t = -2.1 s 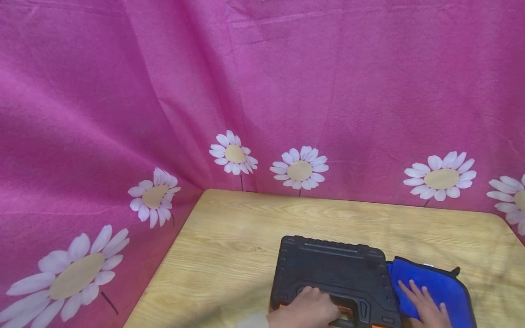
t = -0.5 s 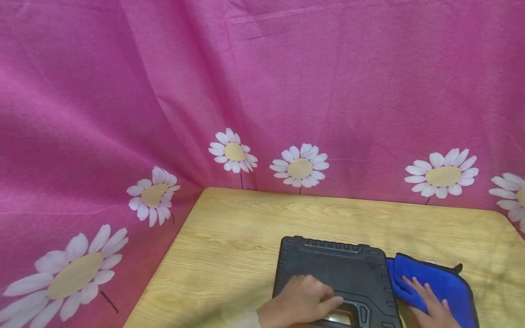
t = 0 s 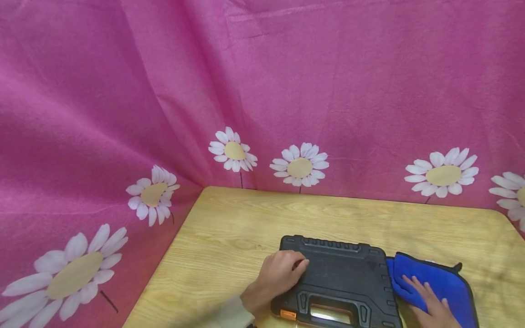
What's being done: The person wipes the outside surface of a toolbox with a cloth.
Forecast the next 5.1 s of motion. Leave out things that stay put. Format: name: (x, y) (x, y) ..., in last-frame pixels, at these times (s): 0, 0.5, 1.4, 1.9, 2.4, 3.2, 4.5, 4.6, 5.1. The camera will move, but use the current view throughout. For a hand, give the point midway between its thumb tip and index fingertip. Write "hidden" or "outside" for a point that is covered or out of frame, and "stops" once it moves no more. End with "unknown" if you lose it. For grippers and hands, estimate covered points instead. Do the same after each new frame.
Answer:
blue microfiber cloth: (432, 290) (432, 290) (433, 289) (433, 288) (403, 263) (354, 244) (310, 254) stops
left hand: (309, 258) (296, 242) (287, 244) (285, 244) (285, 244) (285, 244) (287, 241) stops
right hand: (401, 284) (401, 284) (402, 279) (405, 270) (393, 244) (342, 230) (284, 253) stops

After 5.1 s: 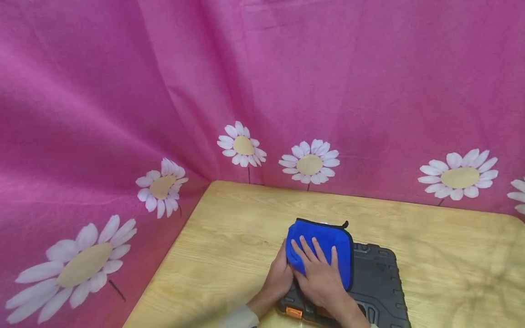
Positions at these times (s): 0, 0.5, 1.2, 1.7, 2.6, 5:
blue microfiber cloth: (321, 253) (324, 255) (357, 258) (376, 264) (389, 267) (315, 274)
right hand: (293, 251) (298, 253) (328, 253) (344, 254) (356, 256) (288, 271)

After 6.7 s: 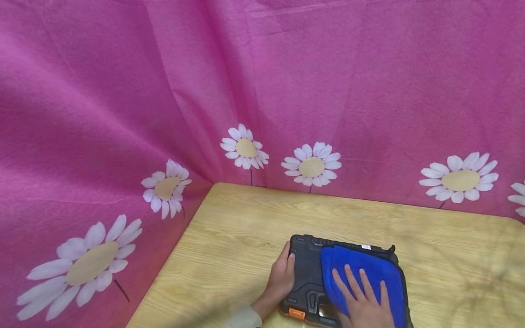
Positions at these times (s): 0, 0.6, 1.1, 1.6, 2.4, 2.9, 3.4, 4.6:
blue microfiber cloth: (364, 286) (384, 289) (397, 293) (401, 293) (403, 292) (367, 297) (330, 301) (329, 307)
right hand: (331, 287) (348, 290) (361, 294) (365, 295) (379, 292) unknown

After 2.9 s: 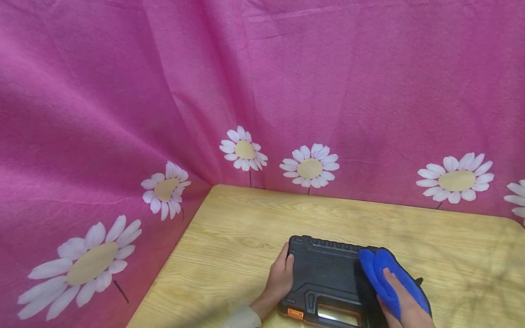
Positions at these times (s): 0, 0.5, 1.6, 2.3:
blue microfiber cloth: (365, 297) (328, 302) (327, 307) (353, 310)

